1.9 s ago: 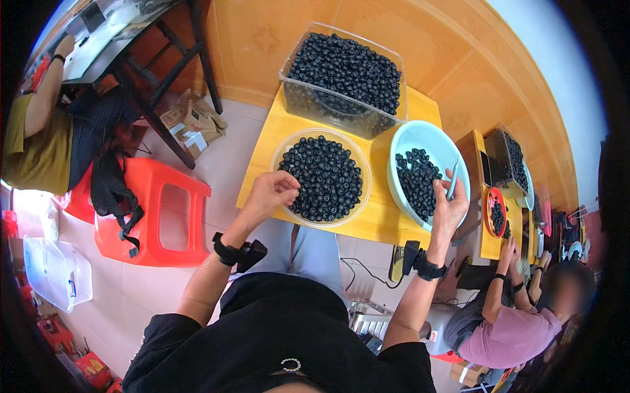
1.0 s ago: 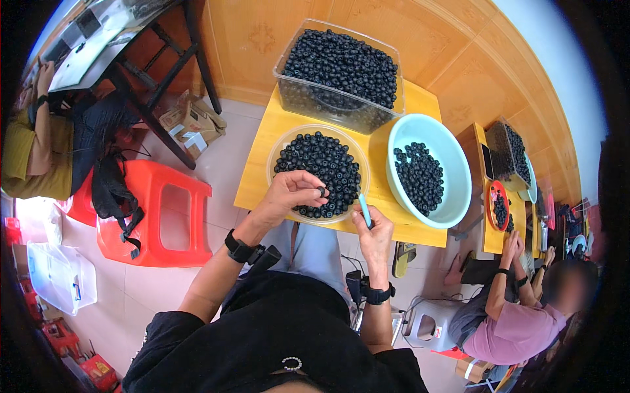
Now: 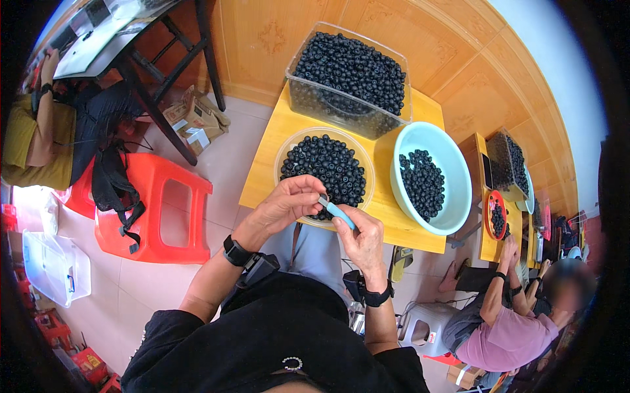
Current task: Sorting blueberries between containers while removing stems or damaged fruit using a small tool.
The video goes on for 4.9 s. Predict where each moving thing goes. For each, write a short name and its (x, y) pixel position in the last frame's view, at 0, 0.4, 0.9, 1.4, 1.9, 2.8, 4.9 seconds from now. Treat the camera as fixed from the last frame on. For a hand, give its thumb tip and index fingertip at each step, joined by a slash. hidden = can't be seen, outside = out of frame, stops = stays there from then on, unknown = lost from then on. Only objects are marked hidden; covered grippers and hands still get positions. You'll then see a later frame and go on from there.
small knife with light blue handle: (337, 212) (337, 213) (337, 198) (339, 208) (344, 221) (390, 206) (349, 205)
dark blueberry: (323, 197) (321, 200) (311, 202) (320, 213) (330, 227) hidden hidden
left hand: (315, 195)/(321, 189) (314, 196)/(316, 193) (305, 199)/(306, 195) (314, 211)/(314, 206) (321, 220)/(321, 213) (310, 186)/(316, 180) (310, 200)/(315, 196)
right hand: (337, 219)/(338, 211) (337, 218)/(338, 209) (339, 204)/(341, 199) (317, 219)/(320, 210) (327, 231)/(330, 223) (378, 209)/(379, 205) (341, 211)/(343, 204)

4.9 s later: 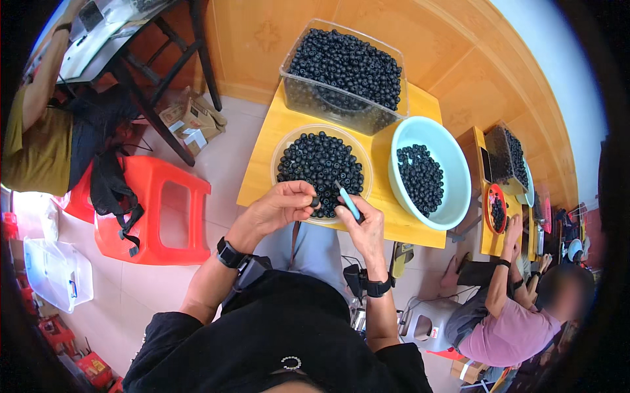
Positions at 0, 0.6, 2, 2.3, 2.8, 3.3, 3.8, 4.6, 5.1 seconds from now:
small knife with light blue handle: (348, 202) (338, 205) (372, 207) (342, 211) (337, 213) (350, 194) (341, 204) (446, 171) (391, 198)
dark blueberry: (315, 201) (319, 222) hidden hidden hidden hidden hidden hidden hidden
dark blueberry: hidden hidden hidden (322, 196) (322, 200) (320, 211) (324, 211) (439, 177) hidden
left hand: (309, 198)/(313, 194) (314, 216)/(318, 207) (317, 197)/(320, 191) (315, 194)/(321, 188) (314, 196)/(320, 192) (313, 201)/(318, 199) (316, 206)/(319, 199) (285, 180)/(285, 176) (312, 208)/(320, 203)
right hand: (340, 208)/(342, 202) (321, 219)/(320, 215) (364, 210)/(366, 204) (344, 218)/(344, 211) (339, 219)/(340, 212) (350, 204)/(351, 200) (320, 217)/(324, 205) (429, 176)/(437, 166) (380, 204)/(384, 196)

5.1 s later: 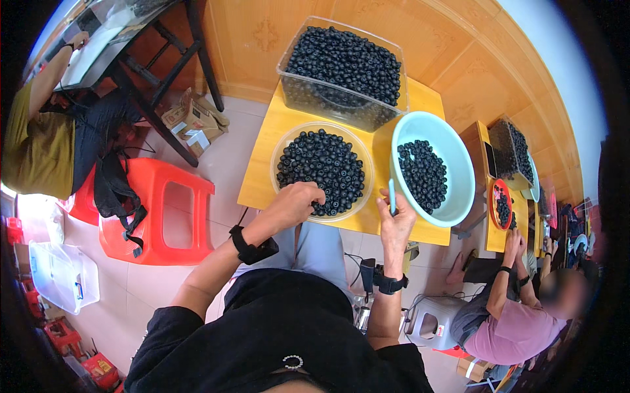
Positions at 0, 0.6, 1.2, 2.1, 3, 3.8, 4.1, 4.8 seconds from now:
small knife with light blue handle: (392, 195) (371, 207) (352, 210) (331, 211) (353, 197) (341, 218) (417, 186) (383, 204)
dark blueberry: hidden (320, 195) (318, 193) (317, 196) (315, 214) (326, 223) (401, 187) hidden
left hand: (312, 206)/(319, 201) (315, 193)/(321, 190) (311, 192)/(317, 185) (309, 192)/(314, 188) (309, 206)/(311, 203) (321, 220)/(322, 212) (295, 186)/(294, 182) (292, 183)/(292, 176)
right hand: (381, 200)/(384, 193) (359, 210)/(360, 205) (343, 215)/(343, 210) (329, 216)/(330, 207) (348, 203)/(352, 198) (321, 229)/(324, 220) (397, 191)/(401, 185) (374, 207)/(377, 202)

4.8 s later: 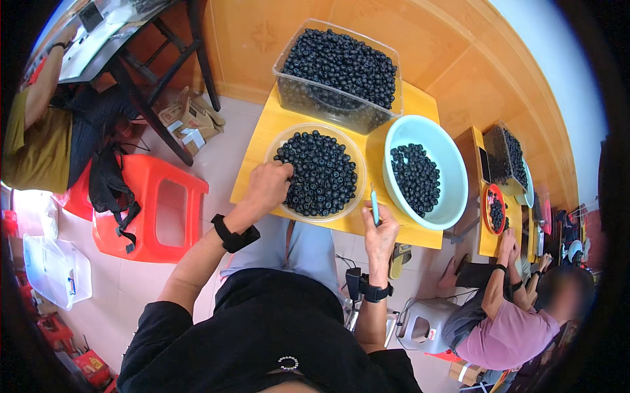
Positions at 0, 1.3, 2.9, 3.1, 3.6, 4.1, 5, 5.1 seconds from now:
small knife with light blue handle: (375, 206) (325, 215) (327, 209) (328, 213) (437, 171) (375, 202) (325, 214) (324, 213)
dark blueberry: hidden (311, 197) (311, 211) (312, 219) (429, 179) hidden hidden hidden
left hand: (285, 183)/(286, 176) (302, 195)/(310, 189) (306, 210)/(308, 202) (307, 215)/(310, 207) (271, 177)/(272, 172) (296, 202)/(298, 196) (302, 194)/(310, 188) (302, 194)/(310, 188)
right hand: (366, 209)/(369, 205) (325, 218)/(326, 210) (314, 216)/(313, 208) (310, 224)/(311, 219) (421, 179)/(429, 169) (367, 207)/(370, 201) (325, 218)/(326, 209) (323, 218)/(324, 209)

